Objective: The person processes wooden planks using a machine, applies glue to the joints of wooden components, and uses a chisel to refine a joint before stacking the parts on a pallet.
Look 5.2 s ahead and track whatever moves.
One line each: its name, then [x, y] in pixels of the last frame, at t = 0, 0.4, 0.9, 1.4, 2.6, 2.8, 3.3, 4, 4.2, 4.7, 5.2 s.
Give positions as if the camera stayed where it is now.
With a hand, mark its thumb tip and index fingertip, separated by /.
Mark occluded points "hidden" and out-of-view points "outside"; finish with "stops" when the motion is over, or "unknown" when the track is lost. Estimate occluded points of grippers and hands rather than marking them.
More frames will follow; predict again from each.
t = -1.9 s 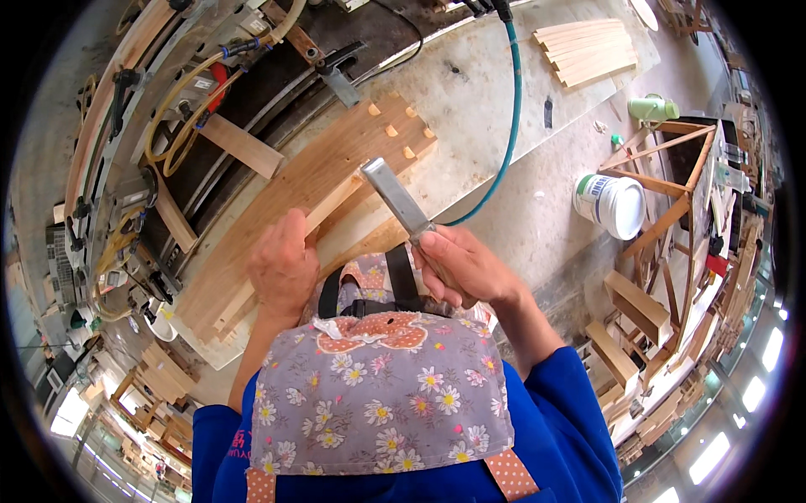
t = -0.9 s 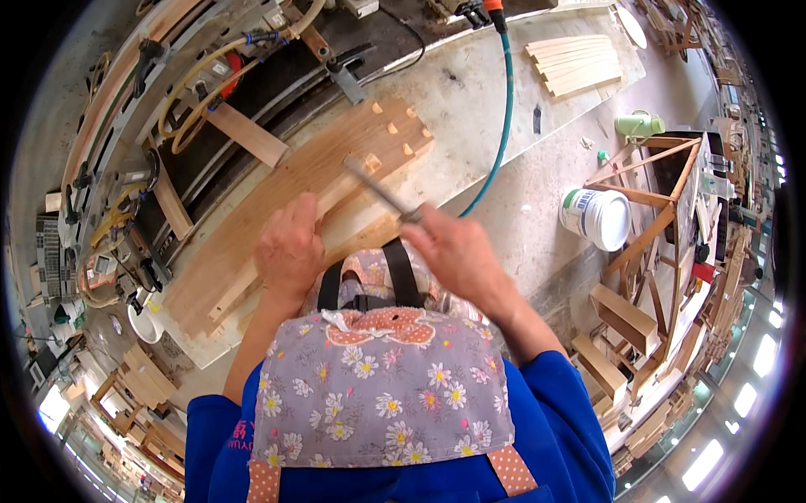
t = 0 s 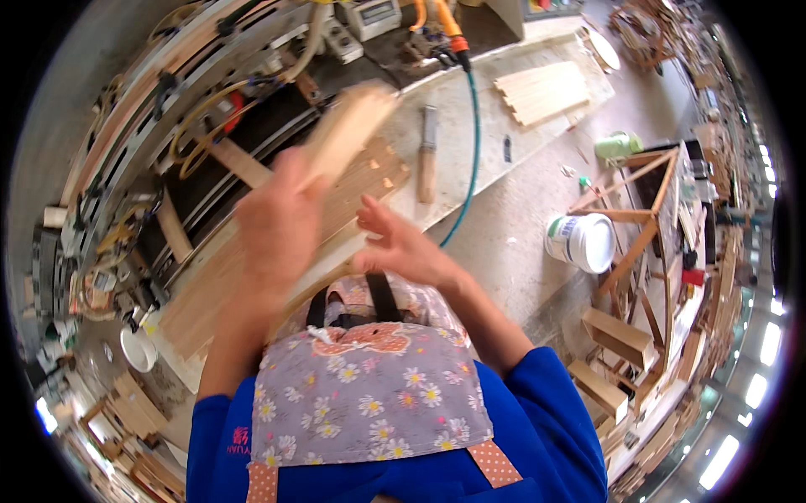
steel chisel with wooden handle: [428, 153] [428, 153] [428, 153] [428, 153] [414, 212] [411, 221] [402, 222] [401, 217] [404, 220] [395, 204] [391, 195]
short dovetailed wooden board: [321, 163] [433, 171] [540, 100] [537, 78] stops
left hand: [320, 192]/[305, 174] [419, 245]/[413, 197] [284, 284]/[248, 223] [289, 278]/[262, 215] [335, 245]/[328, 193] [335, 245]/[329, 193] unknown
right hand: [357, 249]/[370, 193] [456, 190]/[456, 167] [553, 103]/[544, 99] [516, 118]/[514, 110] [434, 231]/[424, 209] [424, 240]/[420, 218] [416, 248]/[418, 217] [411, 240]/[415, 207] [416, 243]/[419, 211] [404, 220]/[404, 190] [403, 212]/[400, 190]

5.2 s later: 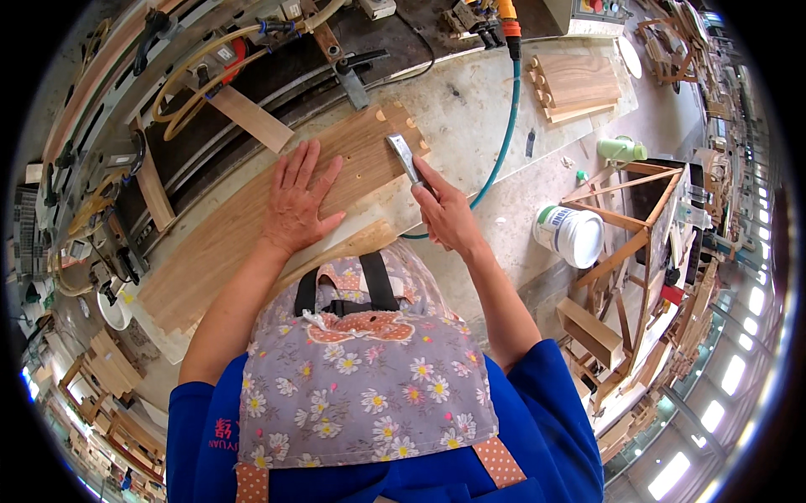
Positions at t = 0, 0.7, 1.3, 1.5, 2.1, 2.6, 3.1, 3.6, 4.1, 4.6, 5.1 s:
steel chisel with wooden handle: [414, 177] [413, 179] [398, 199] [418, 174] [458, 176] [441, 192] [436, 162] [462, 189] [464, 171] [445, 189] [440, 167]
right hand: [418, 192]/[416, 166] [417, 192]/[413, 167] [410, 205]/[404, 173] [421, 188]/[423, 158] [465, 188]/[457, 167] [444, 205]/[447, 177] [437, 180]/[442, 154] [470, 203]/[463, 178] [471, 178]/[460, 164] [449, 203]/[450, 174] [440, 183]/[445, 154]

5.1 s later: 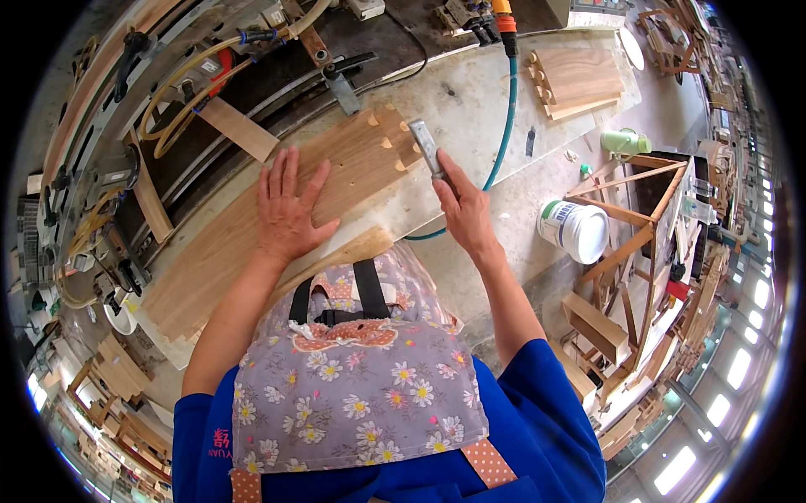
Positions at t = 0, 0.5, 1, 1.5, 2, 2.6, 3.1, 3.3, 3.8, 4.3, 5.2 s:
steel chisel with wooden handle: [436, 170] [429, 166] [435, 180] [435, 156] [413, 149] [427, 165] [460, 183] [443, 167] [471, 184] [461, 196] [180, 268]
right hand: [437, 186]/[442, 155] [434, 182]/[436, 158] [435, 189]/[437, 158] [438, 171]/[440, 140] [419, 162]/[417, 142] [428, 172]/[428, 142] [459, 188]/[455, 159] [457, 184]/[451, 156] [482, 196]/[471, 171] [475, 214]/[464, 205] [191, 272]/[175, 256]

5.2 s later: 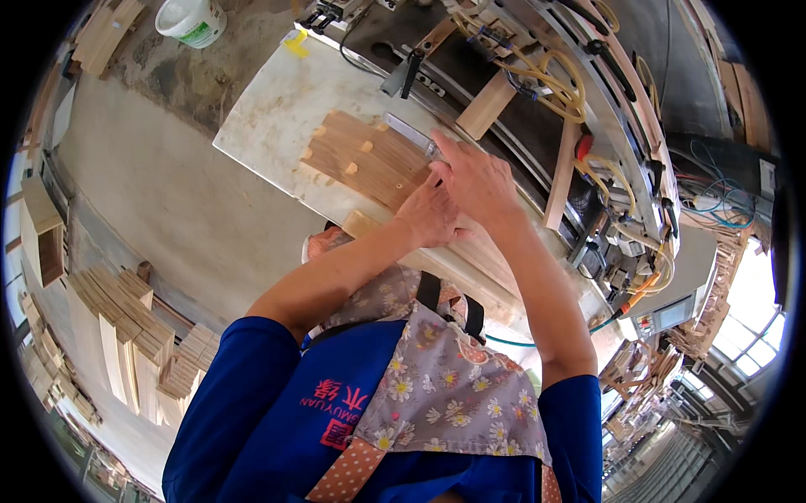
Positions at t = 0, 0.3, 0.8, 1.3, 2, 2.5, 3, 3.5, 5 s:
steel chisel with wooden handle: [428, 147] [425, 151] [415, 158] [412, 158] [421, 172] [440, 165] [428, 159] [403, 169] [424, 165]
right hand: [437, 169]/[440, 138] [434, 170]/[434, 157] [425, 176]/[423, 149] [425, 178]/[422, 152] [438, 182]/[430, 167] [454, 176]/[447, 174] [444, 175]/[447, 169] [422, 186]/[417, 164] [436, 176]/[443, 175]

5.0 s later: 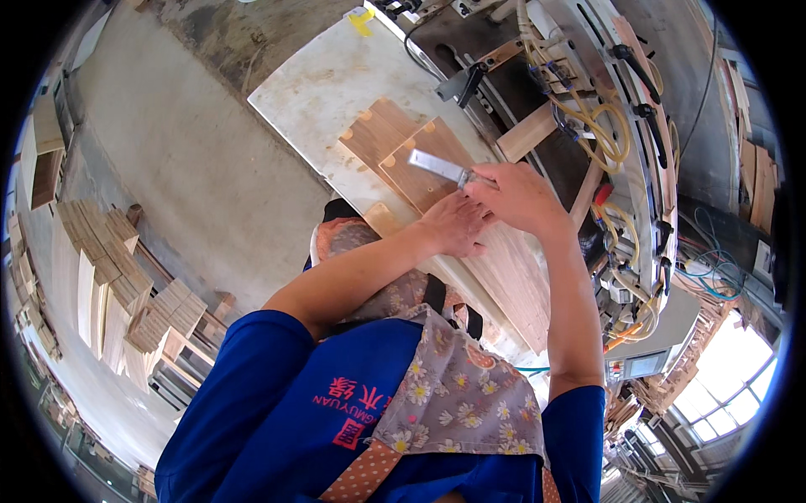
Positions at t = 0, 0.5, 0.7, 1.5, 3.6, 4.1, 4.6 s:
steel chisel with wooden handle: [460, 175] [392, 146] [393, 151] [392, 158] [450, 138] [453, 156] [438, 143]
right hand: [470, 189]/[474, 189] [408, 157]/[418, 153] [408, 164]/[421, 171] [408, 166]/[417, 166] [457, 146]/[467, 167] [455, 164]/[457, 176] [438, 149]/[439, 162]

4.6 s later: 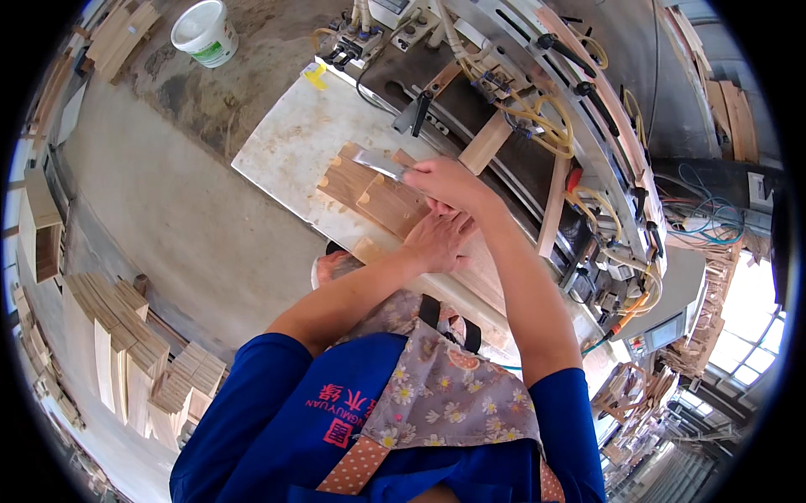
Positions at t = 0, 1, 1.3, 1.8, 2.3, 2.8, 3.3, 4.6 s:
steel chisel with wooden handle: [401, 172] [508, 233] [563, 335] [564, 354] [563, 355] [563, 355] [563, 355] hidden
medium-length dovetailed wooden plank: [462, 251] [462, 251] [462, 251] [462, 251] [463, 244] [544, 277] [469, 430] [360, 469]
long dovetailed wooden plank: [344, 179] [344, 179] [344, 179] [344, 179] [512, 284] [625, 360] outside outside
left hand: [467, 258]/[477, 217] [461, 253]/[474, 211] [455, 243]/[467, 207] [433, 229]/[436, 198] [421, 202]/[426, 177] [486, 244]/[485, 227] [470, 424]/[463, 416] [365, 498]/[361, 493]
right hand: [405, 177]/[410, 189] [502, 238]/[489, 250] [553, 332]/[544, 320] [548, 343]/[547, 341] [528, 345]/[527, 345] [448, 342]/[442, 333] [391, 378]/[396, 363] [319, 494]/[323, 491]

